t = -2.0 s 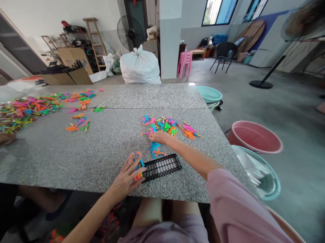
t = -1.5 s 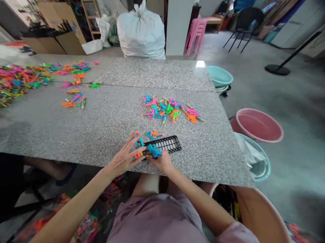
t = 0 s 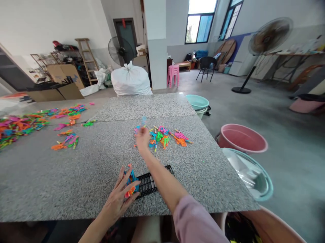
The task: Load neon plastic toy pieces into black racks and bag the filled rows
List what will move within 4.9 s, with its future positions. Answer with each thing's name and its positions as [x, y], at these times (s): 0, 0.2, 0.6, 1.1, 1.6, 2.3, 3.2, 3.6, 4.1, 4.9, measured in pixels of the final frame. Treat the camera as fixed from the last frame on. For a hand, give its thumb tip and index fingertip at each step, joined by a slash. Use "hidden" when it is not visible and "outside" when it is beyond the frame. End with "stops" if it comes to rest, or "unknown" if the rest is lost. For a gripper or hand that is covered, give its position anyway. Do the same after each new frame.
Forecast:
blue and orange plastic toy: [144, 123] [81, 130] [76, 154] stops
blue plastic toy with orange trim: hidden hidden [157, 142] [155, 163] [136, 171] [133, 173] hidden hidden hidden hidden
orange and green plastic toy: hidden hidden hidden [161, 142] [161, 142] [161, 142] [160, 153] [141, 184] [137, 183] hidden
green plastic toy: hidden hidden hidden [165, 145] [165, 145] [165, 145] [165, 145] [165, 145] [167, 146] [179, 155]
left hand: [134, 189]/[140, 182] [133, 189]/[140, 181] [135, 188]/[142, 180] [135, 191]/[139, 183] [135, 190]/[141, 183] [136, 189]/[141, 183] [134, 189]/[138, 185] [135, 190]/[140, 175] [139, 187]/[140, 178] [138, 186]/[140, 173]
right hand: [134, 132]/[136, 130] [112, 132]/[116, 125] [156, 151]/[157, 147] [151, 173]/[150, 169] [141, 177]/[138, 176] [138, 174]/[136, 173] [157, 165]/[157, 164] [142, 191]/[141, 185] [164, 153]/[169, 148] [183, 149]/[184, 146]

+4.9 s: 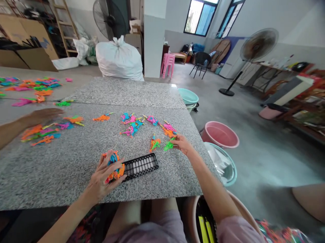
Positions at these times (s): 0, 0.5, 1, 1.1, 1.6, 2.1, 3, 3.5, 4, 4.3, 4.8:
orange and green plastic toy: [154, 144] [154, 144] [151, 147] [154, 146] [156, 146] [148, 163] [121, 158] [120, 162] hidden hidden hidden
orange plastic toy: [169, 133] [169, 133] [169, 133] [169, 133] [169, 133] [169, 133] [169, 133] [167, 138] [143, 161] [132, 167] [120, 168]
left hand: [123, 174]/[126, 161] [126, 175]/[126, 165] [125, 174]/[127, 161] [126, 174]/[127, 162] [126, 172]/[128, 160] [125, 174]/[127, 167] [124, 174]/[127, 169] [122, 174]/[125, 166] [122, 174]/[125, 169] [123, 173]/[128, 163] [124, 174]/[127, 162]

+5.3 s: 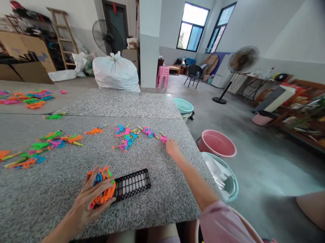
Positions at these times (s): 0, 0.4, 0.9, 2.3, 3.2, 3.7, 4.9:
pink plastic toy: [164, 139] [160, 149] [162, 156] [111, 172] stops
pink and blue plastic toy: [149, 133] [149, 133] [149, 133] [151, 134] [116, 192] [112, 190] [112, 190]
pink and blue plastic toy: [146, 130] [146, 130] [146, 130] [146, 130] [146, 130] [146, 131] [120, 176]
right hand: [167, 145]/[165, 144] [167, 151]/[163, 144] [169, 159]/[168, 156] [156, 136]/[154, 134] [117, 197]/[117, 196] [144, 147]/[143, 140] [118, 181]/[116, 177]

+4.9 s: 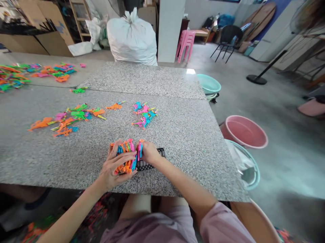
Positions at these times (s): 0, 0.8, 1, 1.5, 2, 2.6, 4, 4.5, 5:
blue and green plastic toy: [151, 115] [149, 114] [158, 115] [157, 143] [142, 160] [136, 161] [137, 162] hidden hidden
blue and pink plastic toy: [144, 122] [144, 122] [144, 122] [144, 122] [144, 122] [144, 122] [153, 148] [137, 149] [137, 149]
left hand: [133, 167]/[136, 158] [133, 168]/[140, 161] [134, 168]/[140, 162] [135, 168]/[139, 165] [136, 169]/[144, 154] [137, 166]/[140, 161] stops
right hand: [137, 154]/[135, 150] [155, 116]/[151, 114] [159, 120]/[157, 121] [151, 152]/[153, 151] [141, 168]/[141, 162] [138, 170]/[138, 165] [144, 152]/[144, 146] [139, 148]/[136, 145] [135, 149]/[133, 149]

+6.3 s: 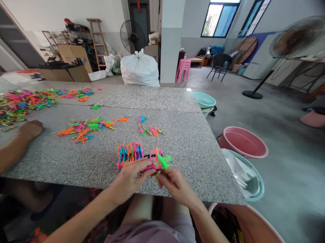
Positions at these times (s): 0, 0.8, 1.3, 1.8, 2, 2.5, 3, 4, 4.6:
green and pink plastic toy: [159, 161] [156, 212] [153, 212] [149, 212] [152, 211] [154, 212] [155, 213] [149, 158] [151, 160]
right hand: [159, 175]/[156, 178] [146, 219]/[153, 227] unknown

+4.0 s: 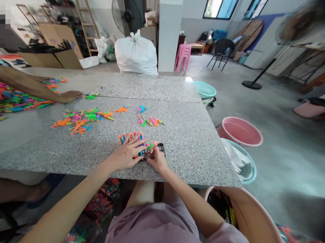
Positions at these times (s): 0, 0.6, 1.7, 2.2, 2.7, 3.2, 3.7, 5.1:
green and pink plastic toy: [151, 147] [153, 149] [142, 149] hidden hidden hidden hidden hidden
pink and orange plastic toy: [154, 122] [154, 122] [162, 126] [146, 140] [145, 137] [145, 137] hidden hidden
green and pink plastic toy: [142, 122] [142, 122] [142, 122] [142, 122] [142, 124] [152, 150] [144, 155] [145, 151]
blue and pink plastic toy: [142, 109] [142, 109] [142, 109] [142, 109] [142, 109] [142, 109] [142, 109] [166, 150]
right hand: [148, 157]/[147, 153] [149, 156]/[149, 158] [158, 136]/[156, 133] [143, 148]/[141, 145] [150, 123]/[147, 123] [148, 160]/[150, 156] [147, 160]/[145, 158] [159, 142]/[162, 135]

